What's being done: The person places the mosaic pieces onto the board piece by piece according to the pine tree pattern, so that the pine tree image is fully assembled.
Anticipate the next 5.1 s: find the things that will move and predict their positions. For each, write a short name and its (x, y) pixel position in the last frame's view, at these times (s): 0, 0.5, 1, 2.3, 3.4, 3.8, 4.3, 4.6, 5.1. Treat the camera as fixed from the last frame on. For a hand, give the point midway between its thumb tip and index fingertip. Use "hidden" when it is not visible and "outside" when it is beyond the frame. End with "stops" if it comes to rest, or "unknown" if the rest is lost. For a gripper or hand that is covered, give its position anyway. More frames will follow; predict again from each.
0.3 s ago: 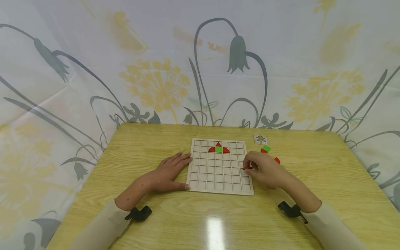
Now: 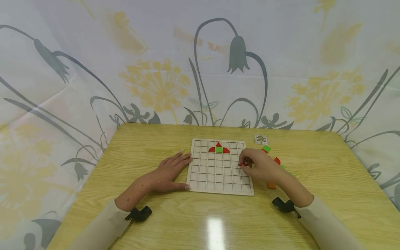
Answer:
red quarter-circle tile: (242, 165) (236, 157) stops
right hand: (242, 165) (236, 158) (234, 155) (241, 150) (266, 159) (272, 164) (274, 167) (274, 167) (271, 166)

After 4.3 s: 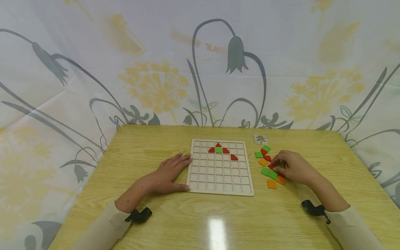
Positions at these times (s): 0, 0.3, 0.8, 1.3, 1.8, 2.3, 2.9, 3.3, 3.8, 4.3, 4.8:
red quarter-circle tile: (272, 167) (272, 167) (271, 165) (265, 162) (257, 161) (244, 157) (226, 156) (215, 156) (209, 154) (203, 155) (203, 156)
right hand: (273, 167) (274, 167) (271, 166) (263, 164) (257, 163) (243, 159) (227, 157) (217, 154) (211, 152) (205, 153) (205, 154)

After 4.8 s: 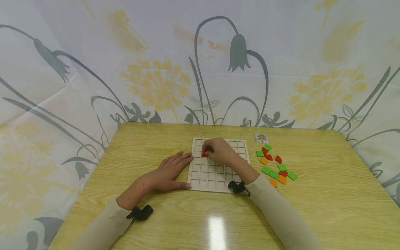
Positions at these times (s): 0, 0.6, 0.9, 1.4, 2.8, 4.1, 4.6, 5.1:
green square tile: (259, 153) (259, 153) (259, 153) (259, 153) hidden (259, 155) (258, 156) (251, 154)
right hand: (206, 152) (206, 153) (206, 153) (210, 153) (255, 151) (258, 156) (257, 155) (251, 151)

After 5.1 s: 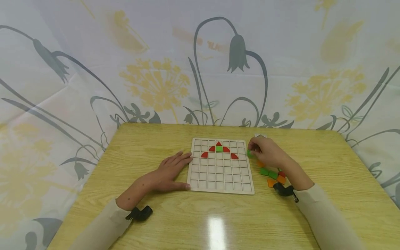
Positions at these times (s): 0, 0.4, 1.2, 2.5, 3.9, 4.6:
green square tile: (250, 154) (242, 152) (225, 152) (212, 155) stops
right hand: (251, 151) (242, 151) (226, 149) (213, 152) (232, 154) (256, 148)

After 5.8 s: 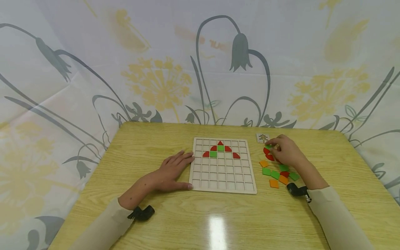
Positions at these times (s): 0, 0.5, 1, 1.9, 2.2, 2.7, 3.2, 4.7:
green square tile: (269, 147) (272, 149) (272, 150) (263, 148) (258, 147) (249, 147) (235, 149) (229, 155)
right hand: (269, 147) (271, 148) (272, 149) (263, 147) (259, 147) (249, 146) (236, 148) (232, 154)

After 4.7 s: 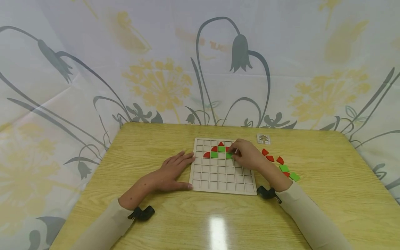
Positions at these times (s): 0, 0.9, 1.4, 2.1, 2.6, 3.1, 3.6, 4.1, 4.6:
orange square tile: (274, 184) (274, 184) (274, 184) (274, 184) (274, 185) (274, 187) (270, 183) (257, 174) (245, 167)
right hand: (232, 155) (255, 161) (264, 171) (271, 182) (272, 186) (272, 188) (268, 182) (257, 173) (245, 166)

